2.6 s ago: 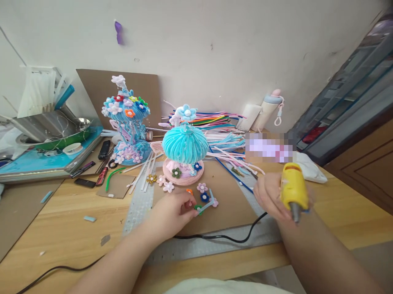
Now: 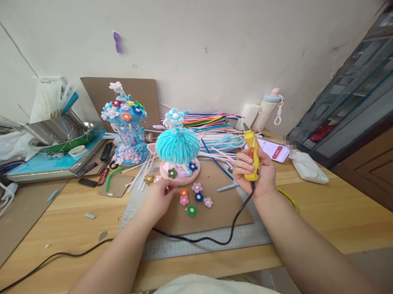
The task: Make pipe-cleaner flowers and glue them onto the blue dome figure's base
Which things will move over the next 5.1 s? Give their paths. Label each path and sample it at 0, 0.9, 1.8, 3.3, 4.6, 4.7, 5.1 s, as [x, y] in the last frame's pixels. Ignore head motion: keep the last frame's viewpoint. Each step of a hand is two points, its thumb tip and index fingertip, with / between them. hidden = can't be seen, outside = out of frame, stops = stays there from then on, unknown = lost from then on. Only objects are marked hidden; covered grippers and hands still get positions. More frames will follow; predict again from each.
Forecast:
yellow hot glue gun: [252, 152] [242, 158] [240, 158] [220, 172] [213, 184] stops
bright pink pipe-cleaner flower: [184, 200] [181, 178] [181, 177] [181, 175] [181, 197] stops
left hand: [175, 189]/[177, 189] [182, 178]/[179, 183] [180, 177]/[179, 178] [179, 178]/[177, 181] [172, 199]/[176, 200] stops
right hand: [257, 152]/[252, 152] [244, 155]/[241, 155] [242, 155]/[238, 155] [210, 173]/[209, 176] [209, 180]/[210, 195] stops

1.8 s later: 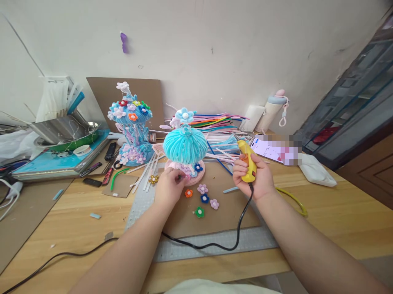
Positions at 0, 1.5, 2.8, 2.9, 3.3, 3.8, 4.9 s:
yellow hot glue gun: [248, 159] [227, 173] [220, 185] [220, 185] [220, 186] [220, 186] [245, 161]
bright pink pipe-cleaner flower: [186, 177] [186, 176] [188, 198] [187, 198] [187, 197] [186, 195] [188, 176]
left hand: [186, 177]/[185, 178] [185, 179]/[182, 181] [179, 200]/[184, 200] [179, 200]/[183, 201] [179, 200]/[184, 201] [178, 198]/[183, 199] [189, 177]/[182, 184]
right hand: [250, 156]/[245, 156] [217, 174]/[216, 177] [217, 181]/[218, 196] [217, 181]/[217, 196] [217, 181]/[219, 198] [217, 184]/[214, 196] [248, 149]/[238, 156]

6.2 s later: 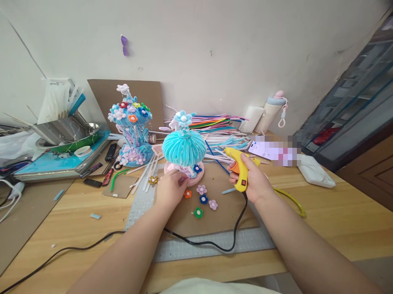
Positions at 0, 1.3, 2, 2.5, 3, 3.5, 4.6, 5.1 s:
yellow hot glue gun: [239, 165] [238, 165] [235, 168] [222, 166] [223, 165] [224, 165] [221, 166] [221, 167]
blue dome figure with pink base: [184, 151] [184, 151] [184, 151] [184, 152] [187, 151] [190, 152] [171, 154] [177, 154]
left hand: [186, 179]/[187, 180] [185, 179]/[186, 180] [178, 188]/[187, 181] [164, 182]/[161, 171] [164, 185]/[161, 172] [166, 184]/[162, 172] [163, 180]/[158, 169] [167, 180]/[164, 174]
right hand: [241, 154]/[232, 159] [239, 155]/[231, 158] [232, 162]/[229, 164] [221, 166]/[217, 167] [222, 164]/[217, 165] [223, 165]/[218, 165] [220, 166]/[214, 166] [220, 166]/[214, 167]

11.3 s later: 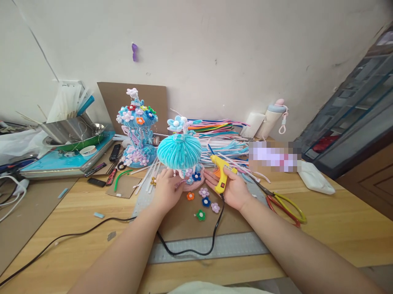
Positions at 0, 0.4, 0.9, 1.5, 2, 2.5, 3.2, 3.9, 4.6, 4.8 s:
yellow hot glue gun: [222, 170] [223, 170] [223, 171] [233, 174] [220, 183] [219, 184] [216, 184] [216, 184] [230, 176] [234, 171]
right hand: [222, 169]/[215, 168] [222, 169]/[214, 168] [222, 169]/[215, 168] [226, 174]/[224, 175] [213, 182]/[215, 189] [212, 183]/[213, 191] [210, 185]/[214, 196] [210, 186]/[214, 195] [222, 176]/[224, 183] [231, 165]/[226, 170]

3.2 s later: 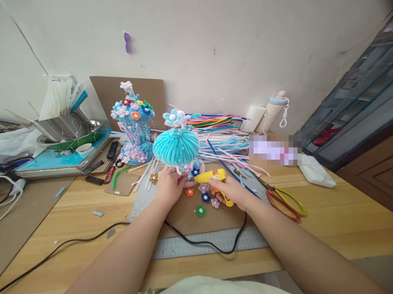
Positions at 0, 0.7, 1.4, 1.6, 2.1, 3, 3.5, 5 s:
yellow hot glue gun: [215, 180] [215, 179] [229, 171] [233, 166] [232, 169] stops
left hand: [185, 176]/[186, 176] [186, 176]/[186, 177] [188, 177]/[186, 179] [187, 176]/[184, 177] [187, 177]/[186, 178] [180, 184]/[190, 180] stops
right hand: [209, 180]/[213, 191] [208, 181]/[214, 191] [221, 171]/[223, 179] [230, 160]/[225, 165] [232, 163]/[227, 166] [229, 164]/[226, 165] [228, 166]/[227, 169] [227, 167]/[226, 169]

